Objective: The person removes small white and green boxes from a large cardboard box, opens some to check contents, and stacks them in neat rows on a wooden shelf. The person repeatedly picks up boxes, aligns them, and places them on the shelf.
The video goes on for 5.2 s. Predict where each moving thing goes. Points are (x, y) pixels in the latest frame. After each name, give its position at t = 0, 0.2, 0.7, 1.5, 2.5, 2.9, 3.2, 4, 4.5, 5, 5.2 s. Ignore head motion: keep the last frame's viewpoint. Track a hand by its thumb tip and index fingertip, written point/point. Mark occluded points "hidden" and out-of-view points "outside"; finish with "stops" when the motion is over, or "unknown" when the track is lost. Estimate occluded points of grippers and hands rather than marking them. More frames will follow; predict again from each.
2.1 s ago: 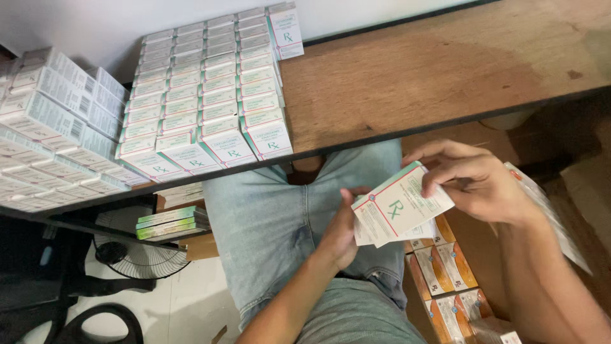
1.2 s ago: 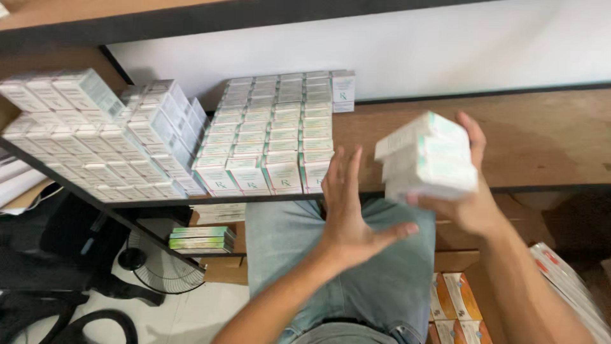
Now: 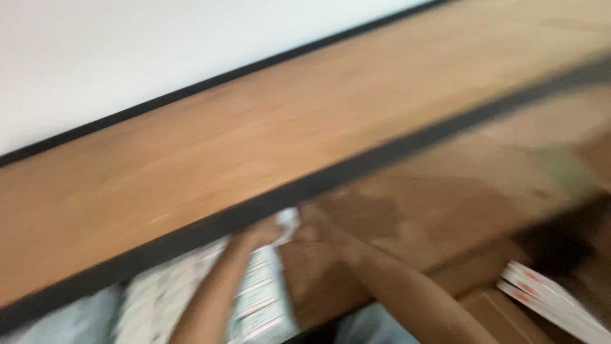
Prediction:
bunch of white and green medicine boxes: (286, 225) (302, 231) (383, 264) stops
left hand: (274, 237)/(259, 204) (300, 225)/(283, 174) outside outside outside outside outside outside outside outside outside
right hand: (292, 242)/(288, 221) (318, 247)/(321, 228) outside outside outside outside outside outside outside outside outside

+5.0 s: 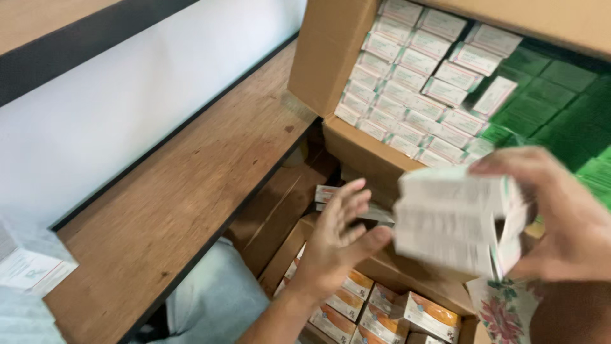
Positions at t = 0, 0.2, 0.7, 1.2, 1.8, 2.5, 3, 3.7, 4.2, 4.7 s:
bunch of white and green medicine boxes: (456, 220) (378, 272) (198, 321) outside outside (247, 343) outside outside outside outside
left hand: (384, 241)/(365, 187) (318, 285)/(346, 241) outside/(199, 293) outside outside outside outside/(189, 341) outside/(170, 342) outside outside
right hand: (484, 254)/(493, 165) (407, 304)/(384, 232) outside/(207, 306) outside/(207, 317) outside/(222, 302) outside/(271, 281) outside/(235, 329) outside outside outside

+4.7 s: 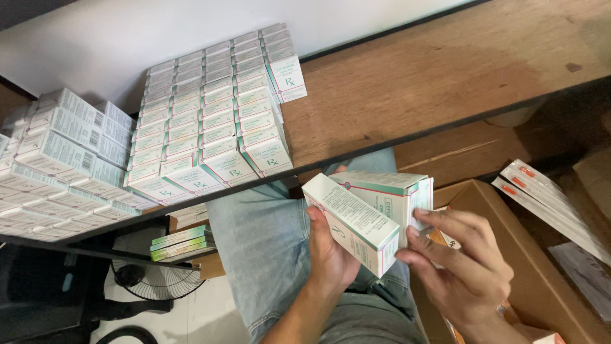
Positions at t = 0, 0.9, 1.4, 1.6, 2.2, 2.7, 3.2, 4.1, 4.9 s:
bunch of white and green medicine boxes: (368, 218) (371, 207) (396, 244) (406, 246) (400, 225) (404, 216) (379, 201) (361, 205) (364, 199)
left hand: (307, 211)/(341, 174) (324, 199)/(346, 198) (351, 196)/(394, 208) (353, 198)/(391, 207) (378, 206)/(413, 216) (362, 195)/(400, 200) (328, 198)/(346, 182) (353, 223)/(325, 165) (369, 225)/(326, 171)
right hand: (393, 251)/(413, 230) (421, 240)/(450, 166) (421, 280)/(401, 203) (428, 279)/(411, 207) (434, 238)/(431, 192) (457, 214)/(478, 192) (409, 198)/(420, 165) (384, 237)/(385, 187) (384, 222)/(401, 172)

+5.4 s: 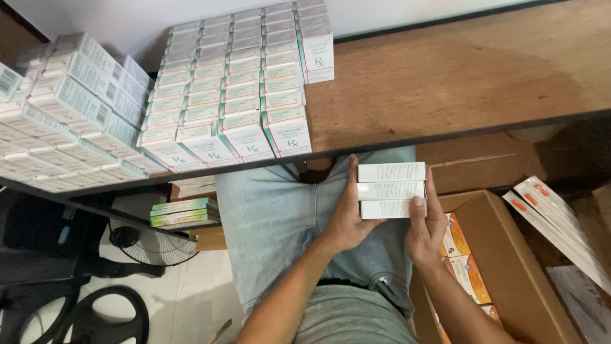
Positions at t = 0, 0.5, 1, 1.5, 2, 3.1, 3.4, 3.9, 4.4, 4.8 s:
bunch of white and green medicine boxes: (391, 190) (393, 188) (392, 188) (393, 188) (409, 170) (338, 89) stops
left hand: (389, 216)/(350, 157) (387, 215)/(351, 163) (388, 216)/(351, 161) (386, 214)/(353, 160) (394, 224)/(361, 146) (499, 204)/(495, 150) outside outside outside outside
right hand: (419, 196)/(427, 169) (416, 198)/(426, 177) (417, 202)/(424, 173) (413, 204)/(426, 177) (394, 218)/(431, 148) (448, 205)/(451, 167) outside unknown

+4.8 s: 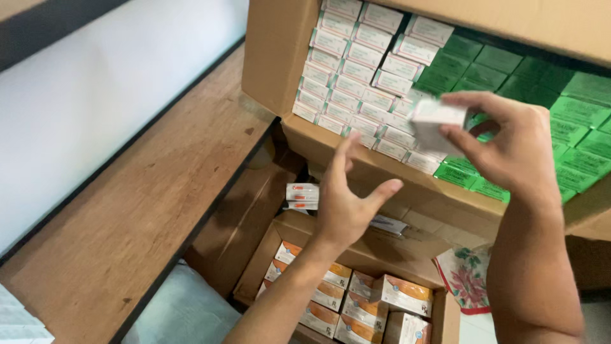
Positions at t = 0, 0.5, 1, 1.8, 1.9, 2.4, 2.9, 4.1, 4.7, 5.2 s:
white and green medicine box: (437, 124) (377, 185) (368, 187) (340, 189) (335, 183) (339, 169) (321, 174) (307, 196) (298, 204) (288, 205)
white and green medicine box: (405, 109) (405, 109) (416, 112) (406, 121) (406, 124) (379, 175) (356, 179) (345, 210) (342, 215) (332, 215)
left hand: (396, 186)/(361, 142) (386, 188)/(377, 172) (377, 186)/(367, 171) (355, 176)/(341, 158) (350, 170)/(333, 156) (366, 200)/(332, 164) (372, 195)/(328, 158) (343, 206)/(323, 181) (344, 208)/(324, 183) (336, 208)/(317, 185)
right hand: (447, 133)/(448, 107) (405, 124)/(416, 97) (411, 129)/(419, 100) (414, 134)/(412, 110) (417, 142)/(420, 117) (393, 198)/(395, 164) (385, 176)/(364, 145) (389, 98)/(447, 37) (394, 81)/(468, 46) (400, 81)/(471, 45)

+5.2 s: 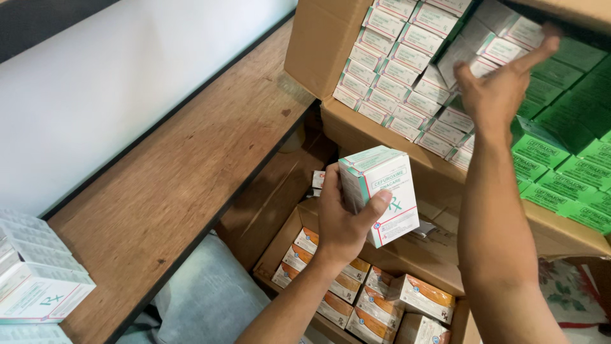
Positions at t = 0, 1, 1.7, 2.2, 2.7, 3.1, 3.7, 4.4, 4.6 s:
white and green medicine box: (358, 177) (214, 234) outside outside outside outside outside (43, 325) (27, 293)
white and green medicine box: (388, 199) (214, 258) outside outside outside outside outside (82, 338) (58, 296)
bunch of white and green medicine boxes: (495, 48) (366, 257) outside outside stops
white and green medicine box: hidden hidden outside outside outside outside outside outside (93, 299)
left hand: (385, 195)/(365, 170) (199, 250)/(198, 219) outside outside outside outside outside outside outside/(1, 332)
right hand: (462, 72)/(555, 38) (409, 269)/(382, 188) outside outside outside outside outside outside/(76, 283) (114, 328)/(50, 258)

